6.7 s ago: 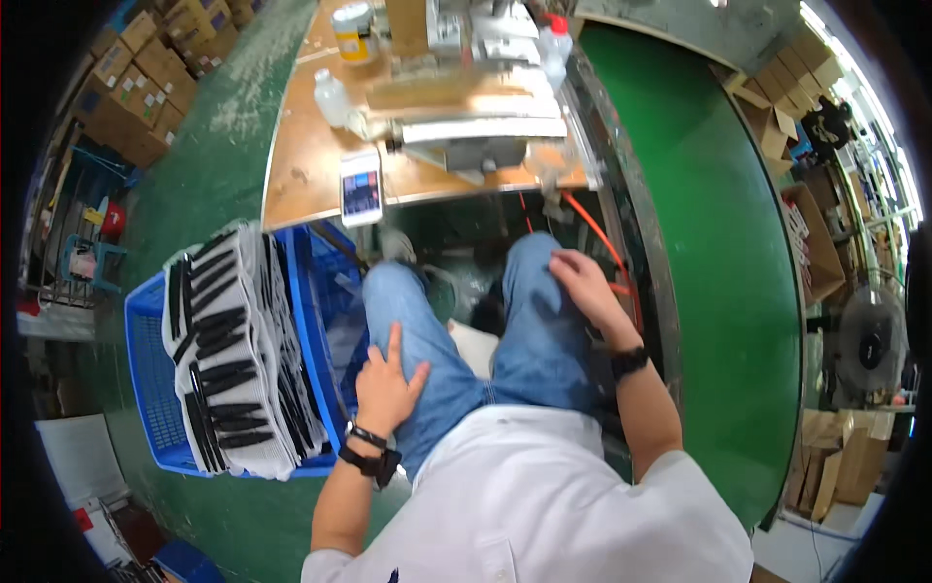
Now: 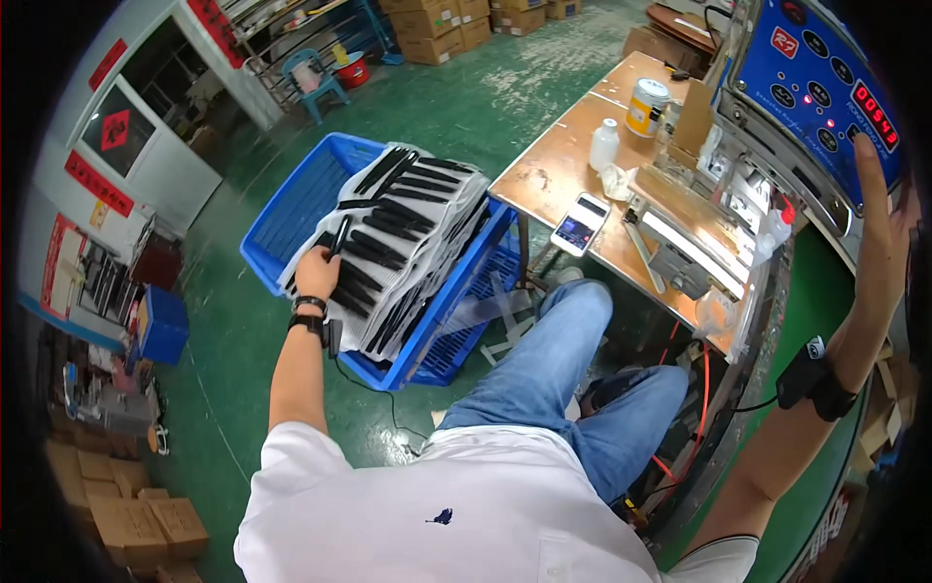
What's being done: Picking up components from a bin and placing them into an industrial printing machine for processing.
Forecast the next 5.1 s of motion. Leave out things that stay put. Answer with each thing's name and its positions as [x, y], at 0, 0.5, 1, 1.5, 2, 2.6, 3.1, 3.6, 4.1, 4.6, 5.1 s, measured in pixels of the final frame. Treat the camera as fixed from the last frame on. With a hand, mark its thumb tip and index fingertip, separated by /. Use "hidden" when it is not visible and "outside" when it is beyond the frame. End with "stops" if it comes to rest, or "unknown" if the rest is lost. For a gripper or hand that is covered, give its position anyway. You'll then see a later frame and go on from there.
roll of clear tape: [715, 312] [715, 312] [715, 312] [715, 312] [720, 312] [680, 374] [791, 307] [760, 267] [763, 274] stops
long black plastic part: [339, 239] [341, 219] [700, 199] [717, 209] stops
left hand: [334, 258]/[325, 258] [336, 245]/[334, 230] [634, 189]/[666, 177] [667, 227]/[691, 197] [598, 288]/[612, 253] [652, 369]/[655, 339] [670, 218]/[658, 206] [678, 185]/[677, 158] [674, 183]/[673, 159] stops

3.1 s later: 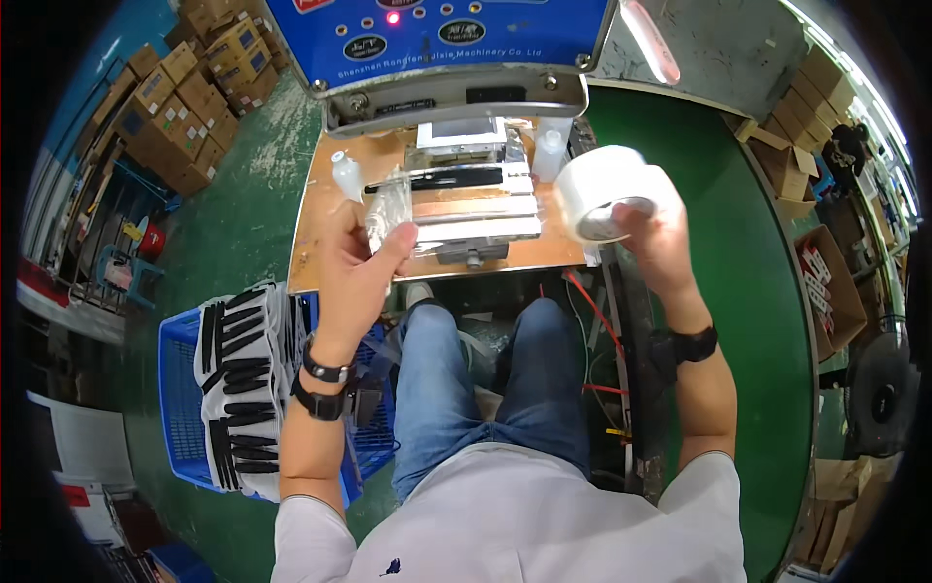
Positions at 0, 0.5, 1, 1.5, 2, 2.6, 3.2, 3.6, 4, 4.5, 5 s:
roll of clear tape: [604, 194] [555, 172] [561, 177] stops
left hand: [407, 228]/[390, 227] [409, 179]/[392, 154] [405, 180]/[391, 158] [406, 182]/[392, 163] [406, 182]/[392, 163] [406, 180]/[392, 159] stops
right hand: [603, 215]/[610, 183] [567, 185]/[566, 163] [569, 190]/[571, 172] [572, 192]/[574, 167] [569, 193]/[570, 172] [569, 195]/[572, 176] [569, 193]/[571, 174] [567, 190]/[564, 172] [567, 192]/[569, 170] stops

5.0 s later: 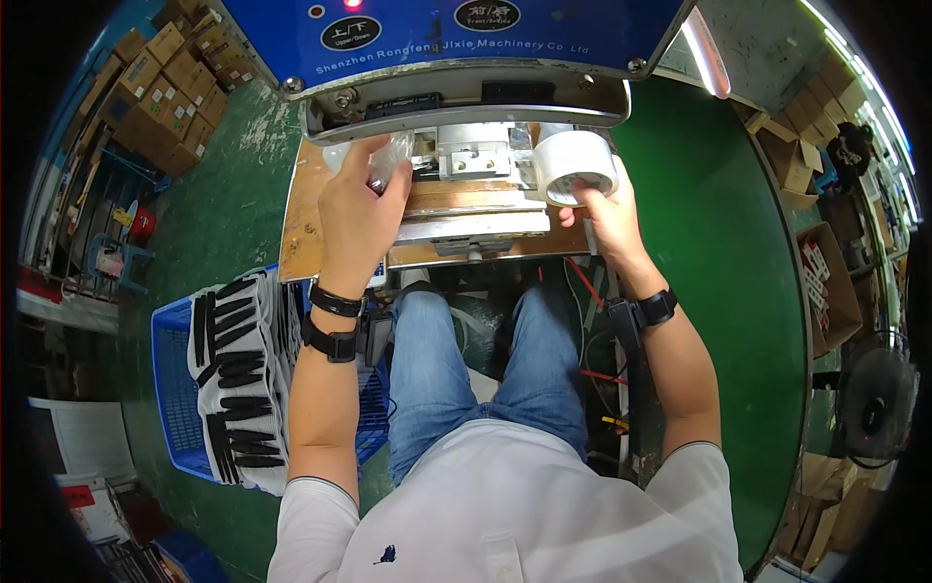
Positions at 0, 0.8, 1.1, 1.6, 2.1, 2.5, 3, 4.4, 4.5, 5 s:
roll of clear tape: [575, 168] [577, 168] [615, 257] [592, 356] [582, 352] [576, 350] [560, 347] [580, 298] [565, 259] [561, 234]
left hand: [405, 164]/[386, 140] [404, 170]/[383, 137] [369, 274]/[340, 249] [377, 351]/[351, 349] [393, 348]/[362, 350] [404, 344]/[370, 346] [415, 330]/[382, 319] [487, 386]/[476, 339] [459, 384]/[445, 338] [263, 388]/[256, 381]
right hand: [576, 180]/[581, 165] [579, 180]/[584, 155] [622, 258]/[626, 224] [590, 352]/[624, 312] [593, 351]/[618, 316] [588, 352]/[611, 313] [564, 365]/[595, 322] [592, 319]/[597, 283] [584, 291]/[591, 261] [578, 231]/[579, 209]

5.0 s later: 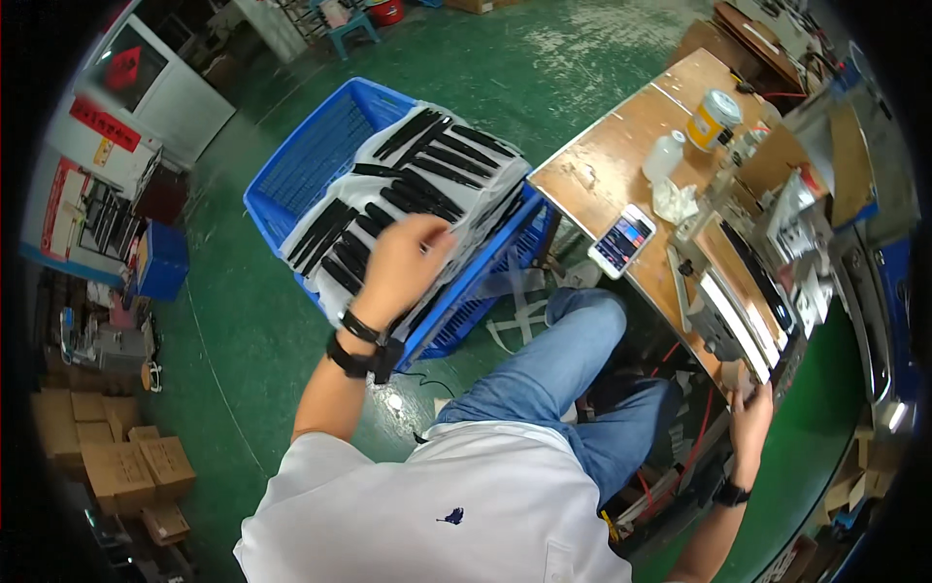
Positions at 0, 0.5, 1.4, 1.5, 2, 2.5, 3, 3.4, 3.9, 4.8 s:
long black plastic part: [757, 274] [757, 274] [815, 370] [822, 404] [791, 418] stops
long black plastic part: hidden [348, 217] [310, 214] [299, 217] [457, 174] [771, 297] [767, 281] [767, 281] [767, 281] [808, 345]
long black plastic part: hidden hidden hidden hidden hidden hidden hidden hidden [343, 224] [647, 215]
left hand: [448, 242]/[445, 229] [339, 218]/[332, 222] [297, 220]/[293, 209] [290, 219]/[286, 207] [451, 185]/[453, 152] [747, 284]/[766, 269] [589, 257]/[594, 227] [537, 256]/[540, 233] [333, 228]/[325, 233] [666, 239]/[685, 216]
right hand: [743, 388]/[756, 375] [769, 423]/[778, 413] [796, 398]/[806, 387] [802, 427]/[804, 427] [788, 432]/[794, 444] [768, 461]/[779, 453] [752, 423]/[767, 405] [748, 400]/[763, 389] [759, 407]/[771, 393] [794, 381]/[806, 370]

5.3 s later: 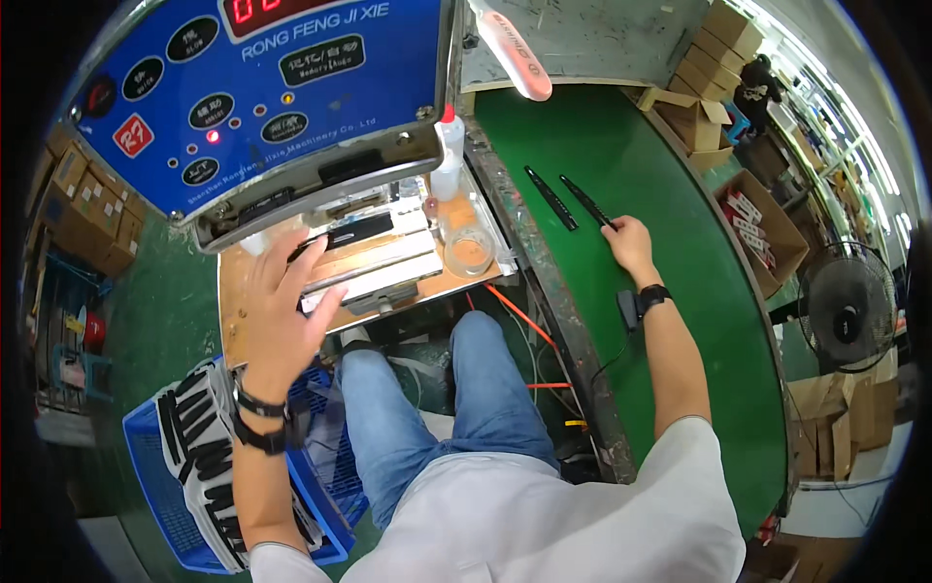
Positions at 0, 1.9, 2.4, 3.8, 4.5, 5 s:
long black plastic part: [587, 203] hidden [553, 188] stops
long black plastic part: [344, 235] [402, 193] [349, 228] [579, 176] [570, 184] [570, 184]
long black plastic part: hidden [233, 520] [218, 376] [429, 168] [355, 220] [613, 194]
long black plastic part: hidden hidden hidden [255, 536] [218, 388] [348, 236]
left hand: [331, 286]/[322, 252] [237, 536]/[230, 540] [210, 414]/[197, 401] [265, 533]/[244, 537] [231, 407]/[203, 382] [345, 263]/[340, 221]
right hand: [605, 228]/[614, 226] [551, 211]/[542, 187] [395, 235]/[389, 206] [593, 193]/[591, 175] [397, 231]/[390, 203] [619, 216]/[624, 214]

